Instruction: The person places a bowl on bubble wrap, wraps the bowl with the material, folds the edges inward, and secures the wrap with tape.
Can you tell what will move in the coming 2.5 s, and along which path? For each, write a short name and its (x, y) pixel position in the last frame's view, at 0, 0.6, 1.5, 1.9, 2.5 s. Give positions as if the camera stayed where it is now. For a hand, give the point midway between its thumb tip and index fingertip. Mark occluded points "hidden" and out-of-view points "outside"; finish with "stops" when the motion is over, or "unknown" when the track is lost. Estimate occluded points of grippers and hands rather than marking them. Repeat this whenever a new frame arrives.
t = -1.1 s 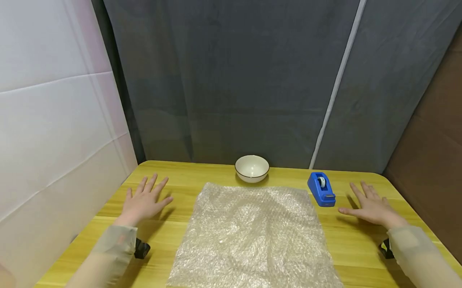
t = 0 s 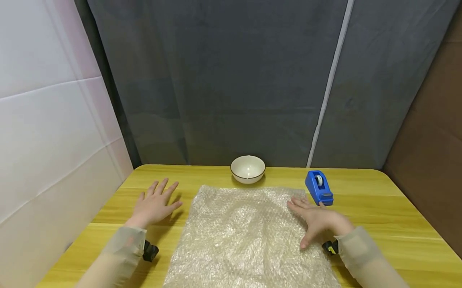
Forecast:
left hand: (171, 191) (201, 172) (224, 160) stops

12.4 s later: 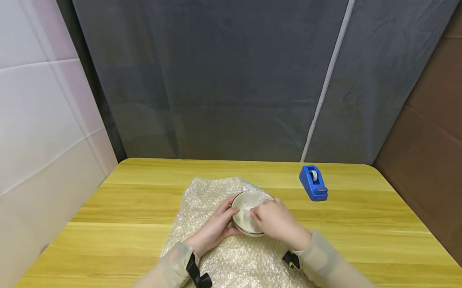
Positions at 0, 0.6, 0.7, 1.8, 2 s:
left hand: (230, 201) (230, 200) (230, 200) (241, 237) (240, 235)

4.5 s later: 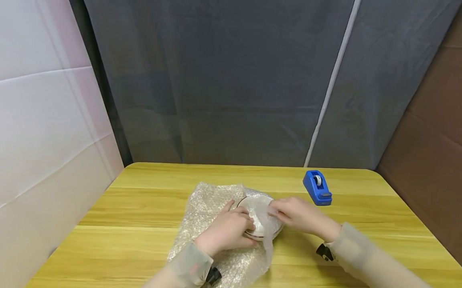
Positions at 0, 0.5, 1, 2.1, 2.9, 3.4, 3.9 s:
clear bubble wrap sheet: (229, 237) (227, 236) (226, 236) (227, 235) (224, 233) (223, 232) (222, 228)
left hand: (246, 239) (246, 238) (247, 240) (233, 235) (199, 179) (194, 184) (203, 178)
right hand: (261, 214) (256, 211) (253, 216) (250, 226) (250, 231) stops

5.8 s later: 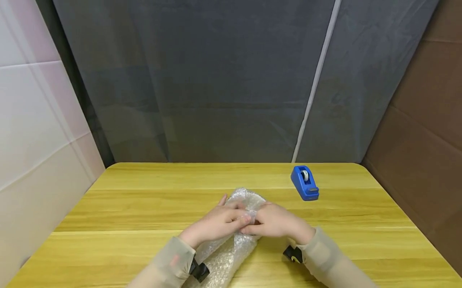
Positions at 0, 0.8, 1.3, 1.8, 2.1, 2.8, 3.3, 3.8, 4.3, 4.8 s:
clear bubble wrap sheet: (230, 238) (233, 238) (232, 238) (225, 240) (225, 240) (231, 239) (242, 230) (248, 227) (248, 215) (246, 212)
left hand: (241, 222) (242, 231) (244, 231) (210, 213) (198, 215) (222, 225) (232, 235) (234, 228) (235, 226) (229, 214)
right hand: (237, 231) (242, 247) (236, 246) (238, 247) (238, 245) (238, 241) (236, 238) (230, 240) (227, 213) (237, 220)

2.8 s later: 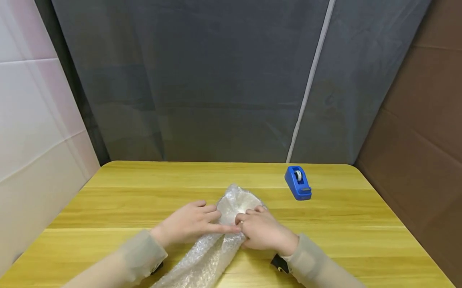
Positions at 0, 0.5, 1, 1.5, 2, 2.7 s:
clear bubble wrap sheet: (224, 237) (235, 228) (240, 225) (241, 213) (239, 209) (237, 207)
left hand: (215, 222) (225, 233) (227, 226) (228, 223) (222, 211) (232, 237)
right hand: (231, 239) (229, 236) (222, 238) (221, 211) (230, 218) (221, 205)

